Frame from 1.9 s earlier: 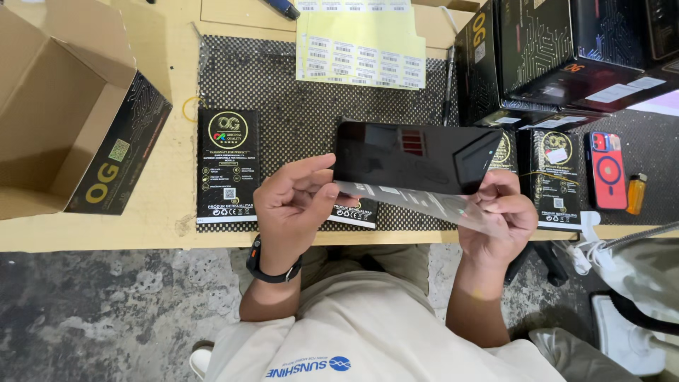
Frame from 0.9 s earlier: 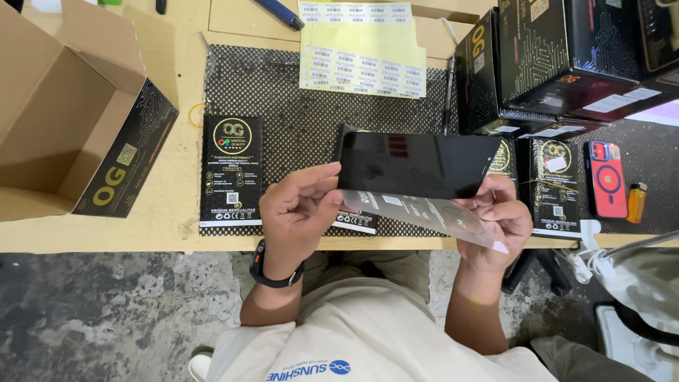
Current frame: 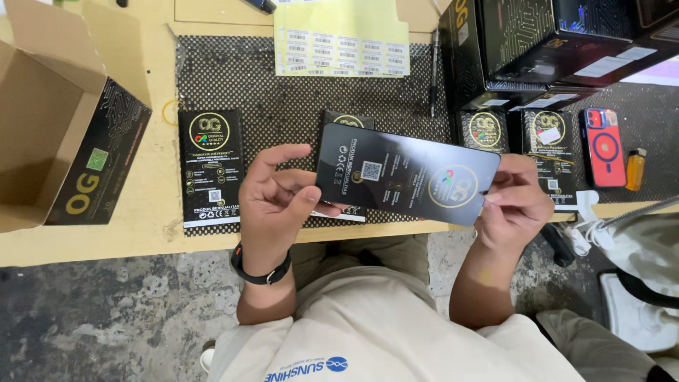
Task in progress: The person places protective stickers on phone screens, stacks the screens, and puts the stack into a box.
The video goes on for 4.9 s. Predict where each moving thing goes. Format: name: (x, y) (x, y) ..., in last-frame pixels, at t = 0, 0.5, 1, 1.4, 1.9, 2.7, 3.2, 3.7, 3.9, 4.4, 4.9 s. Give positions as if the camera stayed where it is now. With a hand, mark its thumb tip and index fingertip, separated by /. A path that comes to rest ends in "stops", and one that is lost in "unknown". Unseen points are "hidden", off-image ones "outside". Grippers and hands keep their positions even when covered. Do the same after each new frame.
phone screen with printed film: (407, 175) (405, 177) (408, 185) (397, 189) (396, 185) (409, 191) (375, 150) (396, 115) (400, 122) (416, 123) (426, 141)
left hand: (316, 197)/(304, 156) (318, 191)/(310, 164) (333, 214)/(327, 143) (326, 187)/(345, 168) (329, 186)/(346, 168) (344, 194)/(359, 174) (317, 183)/(321, 158) (350, 192)/(333, 171) (351, 199)/(334, 177) (368, 200)/(346, 178) (384, 213)/(362, 190)
right hand: (482, 205)/(493, 204) (483, 221)/(489, 217) (501, 212)/(495, 208) (491, 205)/(488, 202) (489, 191)/(486, 188) (509, 196)/(501, 194) (543, 199)/(547, 200) (371, 269)/(365, 187) (440, 199)/(451, 117) (404, 195)/(401, 154) (426, 179)/(427, 154)

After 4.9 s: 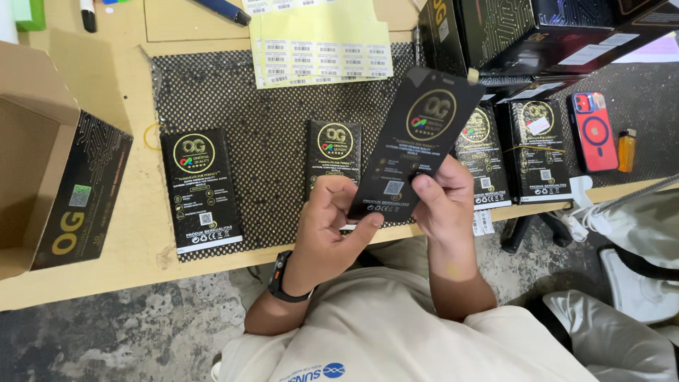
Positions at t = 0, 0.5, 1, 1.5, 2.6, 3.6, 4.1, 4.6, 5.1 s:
phone screen with printed film: (416, 145) (412, 170) (382, 149) (368, 150) (360, 159) (413, 194) stops
white barcode sticker: (487, 222) (487, 222) (487, 222) (487, 222) (495, 220) (436, 181) (436, 182) stops
left hand: (380, 222)/(355, 200) (379, 208)/(369, 176) (364, 215)/(372, 160) (360, 244)/(367, 169) (356, 240)/(357, 160) (376, 256)/(407, 201) (383, 255)/(409, 204) (381, 255)/(410, 206) (376, 256)/(403, 202)
right hand: (420, 183)/(419, 157) (416, 201)/(414, 182) (387, 241)/(415, 184) (397, 272)/(407, 242) (498, 236)/(488, 243) (436, 183)/(454, 193) (434, 184)/(453, 193) (432, 183)/(452, 192) (425, 179)/(449, 190)

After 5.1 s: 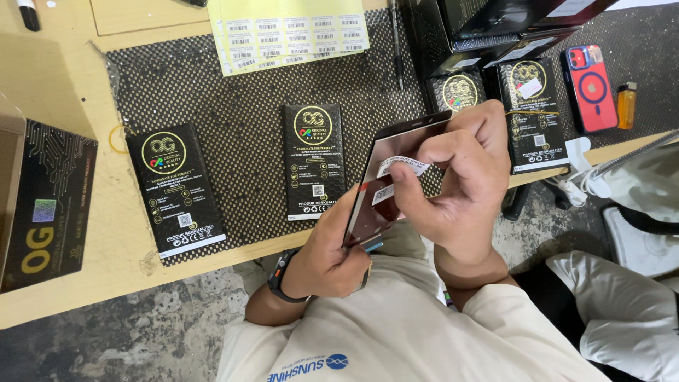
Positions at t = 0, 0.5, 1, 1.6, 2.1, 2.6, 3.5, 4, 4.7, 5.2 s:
phone screen with printed film: (388, 180) (385, 177) (385, 178) (404, 191) (394, 189) (370, 166) (337, 149) (338, 147) (379, 134) (426, 119)
black OG sleeve: (314, 161) (314, 161) (314, 161) (314, 161) (314, 161) (314, 161) (314, 161) (314, 161) (314, 161) (296, 152)
white barcode sticker: (402, 166) (401, 158) (396, 157) (421, 167) (398, 168) (369, 142) (325, 116) (327, 116) hidden hidden
left hand: (359, 246)/(381, 188) (362, 241)/(384, 183) (365, 242)/(388, 186) (365, 256)/(405, 201) (369, 255)/(386, 200) (349, 248)/(362, 176) (343, 240)/(331, 158) (338, 243)/(335, 157) (365, 206)/(365, 144) (399, 201)/(382, 132)
right hand: (396, 164)/(424, 172) (387, 156)/(425, 165) (383, 157)/(452, 164) (394, 168)/(502, 94) (428, 173)/(515, 103) (444, 261)/(408, 262) (439, 296)/(396, 288) (450, 294)/(398, 278) (403, 219)/(397, 172) (424, 156)/(424, 132)

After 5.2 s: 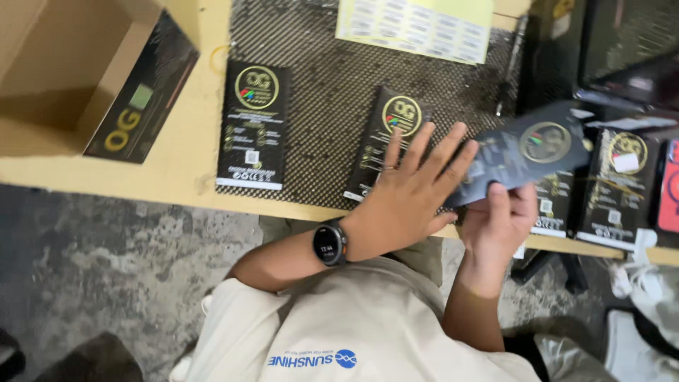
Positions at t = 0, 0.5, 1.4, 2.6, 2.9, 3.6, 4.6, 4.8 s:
phone screen with printed film: (517, 155) (516, 163) (512, 168) (470, 182) hidden hidden hidden hidden
black OG sleeve: (386, 138) (374, 174) (382, 194) (419, 187) (420, 183) (585, 169) (553, 175) (554, 175)
black OG sleeve: (255, 125) (255, 125) (255, 125) (255, 125) (255, 125) (255, 125) (262, 120) (272, 125)
left hand: (454, 223)/(476, 151) (372, 221)/(393, 187) (391, 222)/(397, 173) (417, 228)/(429, 171) (432, 238)/(419, 164) (409, 227)/(423, 183) (296, 166)/(279, 135) (296, 172)/(293, 144)
right hand: (501, 189)/(507, 167) (505, 196)/(529, 167) (504, 198)/(526, 164) (451, 236)/(452, 220) (437, 254)/(470, 186) (585, 229)/(588, 201) (512, 199)/(571, 173) (513, 201)/(564, 170)

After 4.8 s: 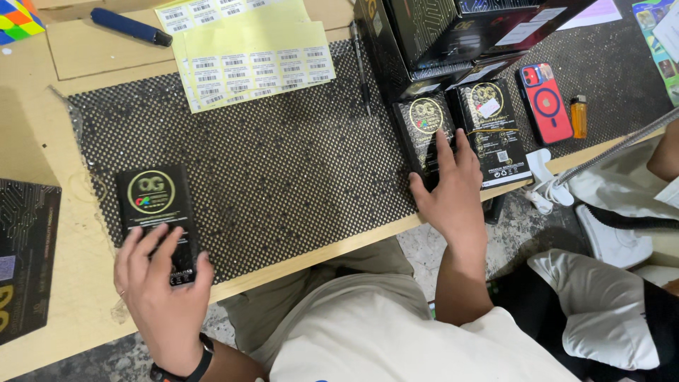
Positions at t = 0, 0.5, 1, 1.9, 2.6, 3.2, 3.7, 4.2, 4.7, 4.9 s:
black OG sleeve: (157, 221) (163, 221) (190, 222) (275, 226) (267, 222) (224, 181) (184, 207) (177, 211) stops
phone screen with flex cable: hidden hidden hidden hidden (407, 186) (423, 174) (425, 180) (400, 213) (320, 222) (256, 182)
left hand: (202, 253)/(183, 231) (215, 245)/(162, 230) (222, 243)/(173, 224) (279, 250)/(250, 227) (275, 254)/(230, 238) (266, 234)/(227, 204) (230, 262)/(189, 231) (266, 301)/(230, 233) (325, 278)/(330, 229) (286, 268)/(268, 208)
right hand: (415, 181)/(441, 137) (411, 184)/(444, 139) (393, 209)/(393, 188) (335, 217)/(328, 207) (458, 195)/(453, 205) (469, 189)/(455, 195) (470, 186)/(465, 184) (444, 191)/(437, 192) (383, 206)/(351, 204) (359, 214)/(328, 239)

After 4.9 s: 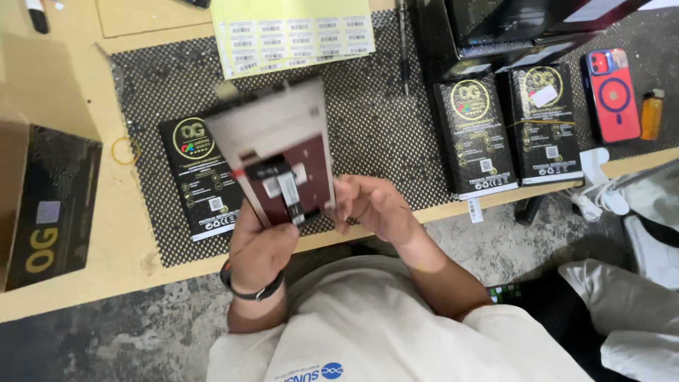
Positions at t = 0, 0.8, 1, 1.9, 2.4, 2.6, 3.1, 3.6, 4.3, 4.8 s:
phone screen with flex cable: (278, 154) (312, 116) (288, 115) (292, 119) (269, 115) (263, 114) (258, 117) (263, 122) stops
left hand: (301, 243)/(288, 181) (334, 208)/(327, 147) (313, 208)/(298, 129) (303, 215)/(302, 132) (290, 212)/(295, 125) (294, 211)/(288, 132) (296, 197)/(281, 122) (292, 211)/(298, 132) (321, 203)/(303, 137) (313, 198)/(304, 139)
right hand: (381, 197)/(346, 219) (368, 226)/(338, 227) (332, 214)/(344, 232) (324, 227)/(335, 226) (330, 251)/(337, 244) (334, 272)/(341, 257) (334, 282)/(332, 260) (318, 251)/(321, 238) (315, 246)/(319, 229) (319, 248)/(318, 233)

